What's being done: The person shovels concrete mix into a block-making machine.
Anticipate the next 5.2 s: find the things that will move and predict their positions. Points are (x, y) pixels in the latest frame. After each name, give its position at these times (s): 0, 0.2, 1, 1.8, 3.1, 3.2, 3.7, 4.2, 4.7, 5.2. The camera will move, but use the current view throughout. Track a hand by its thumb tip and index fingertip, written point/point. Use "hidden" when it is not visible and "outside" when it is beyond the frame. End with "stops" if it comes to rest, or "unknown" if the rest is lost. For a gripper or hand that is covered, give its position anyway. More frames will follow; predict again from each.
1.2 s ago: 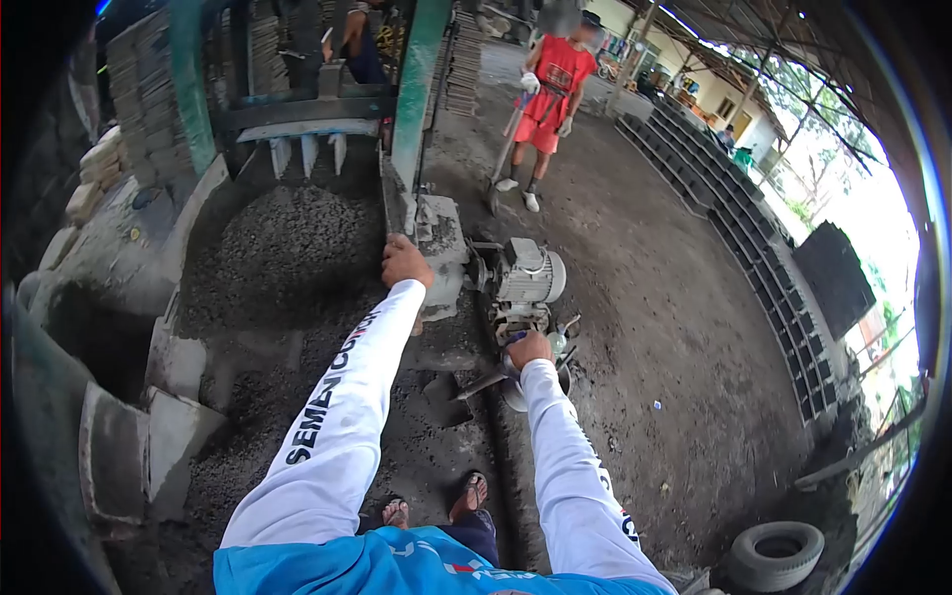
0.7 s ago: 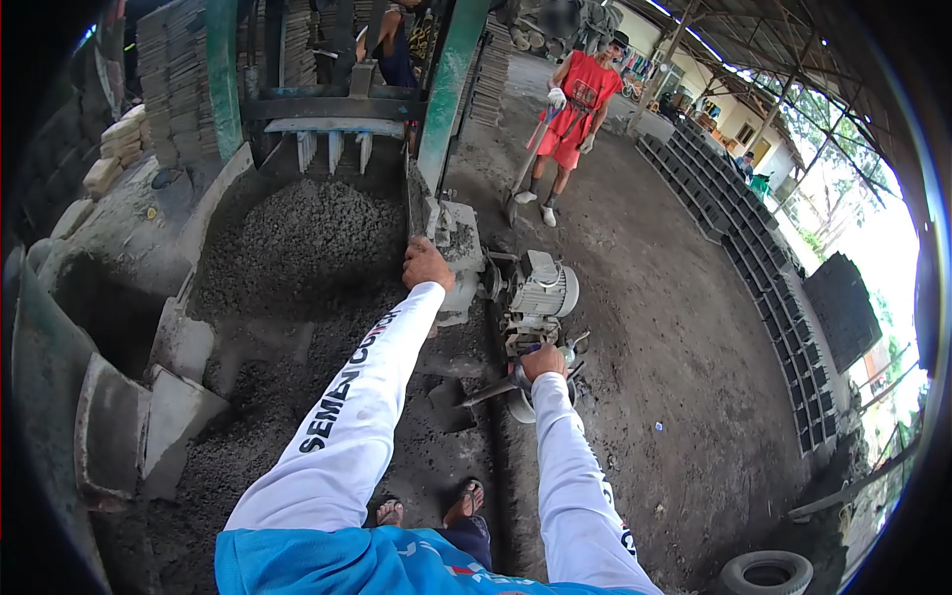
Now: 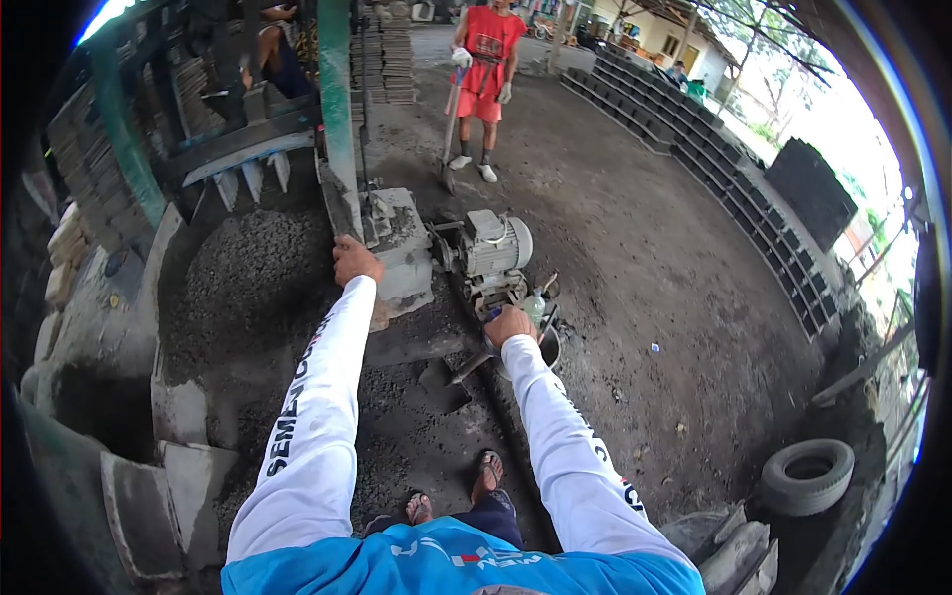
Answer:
control lever with blue grip: (495, 317) (503, 319) (515, 333) (516, 335) (534, 362) (534, 365) (539, 390) (539, 416) (535, 425) (536, 427)
left hand: (377, 260)/(335, 237) (374, 259)/(336, 237) (373, 260)/(339, 239) (373, 261)/(340, 239) (375, 258)/(337, 240) (374, 257)/(337, 240) (364, 258)/(331, 239) (357, 256)/(335, 248) (352, 250)/(337, 247) (348, 244)/(334, 244)
right hand: (497, 321)/(503, 318) (506, 324)/(511, 321) (516, 350)/(519, 350) (517, 353)/(519, 352) (533, 377)/(535, 376) (533, 386)/(533, 382) (538, 407)/(537, 403) (537, 432)/(537, 426) (533, 441)/(533, 438) (535, 441)/(535, 437)

